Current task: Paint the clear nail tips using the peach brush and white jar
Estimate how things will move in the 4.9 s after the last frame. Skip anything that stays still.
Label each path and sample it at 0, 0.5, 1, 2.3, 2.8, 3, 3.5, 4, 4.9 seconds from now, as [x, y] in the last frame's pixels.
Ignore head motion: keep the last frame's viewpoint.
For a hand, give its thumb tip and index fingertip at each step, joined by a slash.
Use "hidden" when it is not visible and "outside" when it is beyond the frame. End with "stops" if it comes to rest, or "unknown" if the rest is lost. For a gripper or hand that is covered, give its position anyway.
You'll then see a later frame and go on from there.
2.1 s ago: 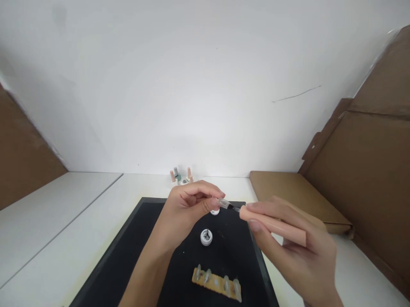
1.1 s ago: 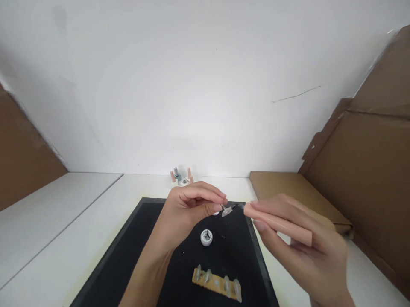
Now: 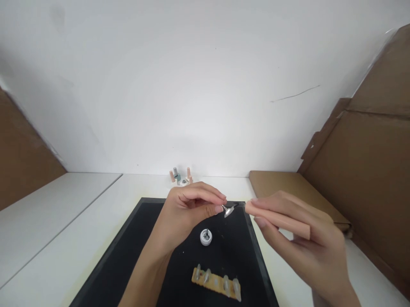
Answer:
clear nail tip on a small metal stand: [228, 211] [232, 205] [227, 209] [229, 203] [230, 201] [228, 202] [230, 198] [223, 197] [228, 197]
left hand: [225, 206]/[226, 204] [227, 203]/[229, 200] [223, 205]/[224, 203] [225, 201]/[226, 198] [226, 199]/[225, 196] [225, 201]/[225, 198] [227, 198]/[226, 195] [221, 197]/[220, 196] [228, 196]/[225, 195]
right hand: [259, 216]/[249, 213] [255, 222]/[241, 220] [259, 215]/[248, 211] [256, 219]/[244, 217] [254, 221]/[242, 217] [257, 215]/[245, 214] [255, 215]/[243, 213] [256, 220]/[246, 214] [252, 219]/[243, 209]

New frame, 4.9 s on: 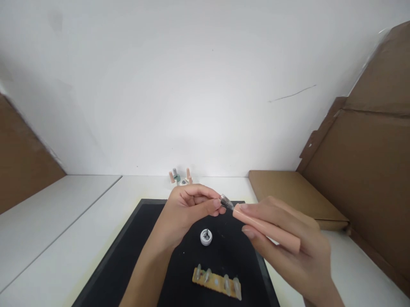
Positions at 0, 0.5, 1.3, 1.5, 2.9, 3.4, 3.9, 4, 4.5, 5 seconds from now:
peach-handled nail brush: [264, 227] [270, 229] [266, 228] [268, 230] [268, 229] [267, 229] [266, 228] [269, 230] stops
clear nail tip on a small metal stand: [225, 201] [223, 200] [225, 200] [224, 201] [223, 200] [224, 200] [223, 202] [223, 203] [219, 205] [218, 210]
right hand: [248, 223]/[239, 214] [252, 223]/[241, 225] [250, 220]/[239, 219] [252, 223]/[240, 229] [251, 222]/[237, 221] [251, 223]/[239, 227] [250, 222]/[239, 223] [252, 221]/[241, 229] [251, 222]/[244, 228] [253, 227]/[243, 224]

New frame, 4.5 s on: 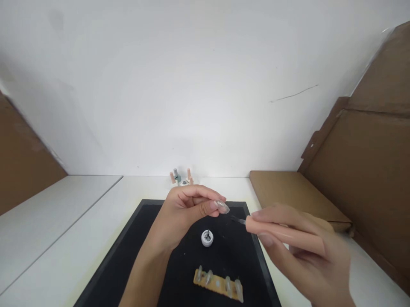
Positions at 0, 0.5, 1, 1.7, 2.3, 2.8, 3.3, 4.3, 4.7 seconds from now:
clear nail tip on a small metal stand: [222, 206] [221, 211] [226, 220] [225, 222] [226, 215] [229, 216] [224, 211] [226, 209] [229, 206]
left hand: [223, 202]/[224, 201] [222, 206]/[224, 205] [226, 211]/[230, 210] [227, 212]/[228, 212] [224, 209]/[224, 207] [228, 208]/[228, 206] [222, 205]/[222, 203] stops
right hand: [257, 225]/[249, 231] [260, 230]/[249, 226] [253, 235]/[240, 228] [264, 238]/[242, 234] [263, 223]/[253, 235] [262, 234]/[241, 223] [259, 225]/[249, 231] [259, 229]/[250, 215] [258, 221]/[251, 232]

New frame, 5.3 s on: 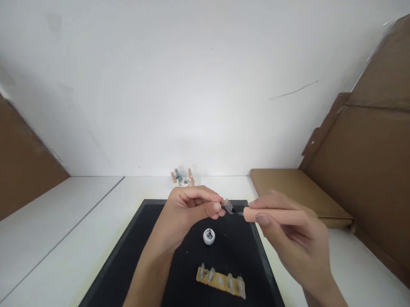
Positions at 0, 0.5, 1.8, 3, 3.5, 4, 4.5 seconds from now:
peach-handled nail brush: [272, 217] [276, 214] [277, 214] [281, 214] [283, 216] [280, 219] [275, 216]
left hand: [225, 204]/[224, 202] [225, 207]/[223, 204] [229, 201]/[226, 202] [229, 201]/[227, 200] [227, 202]/[228, 200] [229, 204]/[230, 199] [231, 204]/[232, 200]
right hand: [253, 213]/[246, 224] [253, 216]/[244, 210] [255, 210]/[249, 210] [259, 212]/[252, 207] [259, 211]/[249, 219] [260, 211]/[259, 233] [255, 213]/[245, 225]

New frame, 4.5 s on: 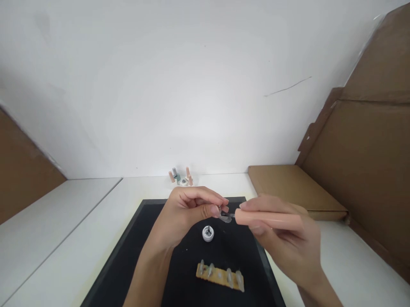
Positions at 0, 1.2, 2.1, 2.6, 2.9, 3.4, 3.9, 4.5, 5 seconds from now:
peach-handled nail brush: [265, 220] [270, 213] [251, 201] [239, 205] [238, 205] [224, 212] [214, 221] [210, 228] [209, 228]
clear nail tip on a small metal stand: [224, 217] [222, 217] [207, 200] [197, 198] [198, 198] [215, 208] [207, 188] [202, 188] [202, 189]
left hand: [224, 207]/[225, 203] [222, 207]/[221, 205] [206, 194]/[210, 200] [209, 185]/[207, 201] [213, 187]/[211, 199] [216, 185]/[217, 204] [205, 187]/[206, 188] [202, 188]/[200, 188] [201, 189]/[200, 189]
right hand: [246, 218]/[237, 230] [252, 209]/[247, 223] [236, 200]/[246, 220] [229, 209]/[243, 223] [229, 209]/[237, 222] [222, 218]/[224, 225] [205, 229]/[208, 226] [203, 239]/[203, 233] [202, 240]/[202, 234]

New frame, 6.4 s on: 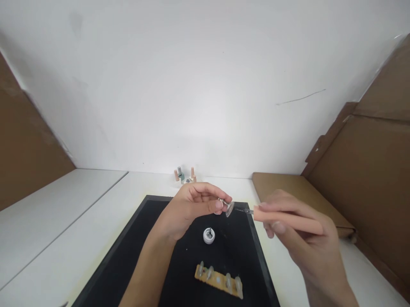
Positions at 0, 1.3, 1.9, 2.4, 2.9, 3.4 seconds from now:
peach-handled nail brush: [284, 219] [276, 216] [284, 236] [280, 233] [289, 235] [289, 239]
right hand: [264, 217]/[257, 212] [268, 207]/[256, 204] [266, 221]/[262, 224] [262, 224]/[258, 219] [268, 223]/[266, 221] [267, 224]/[264, 229]

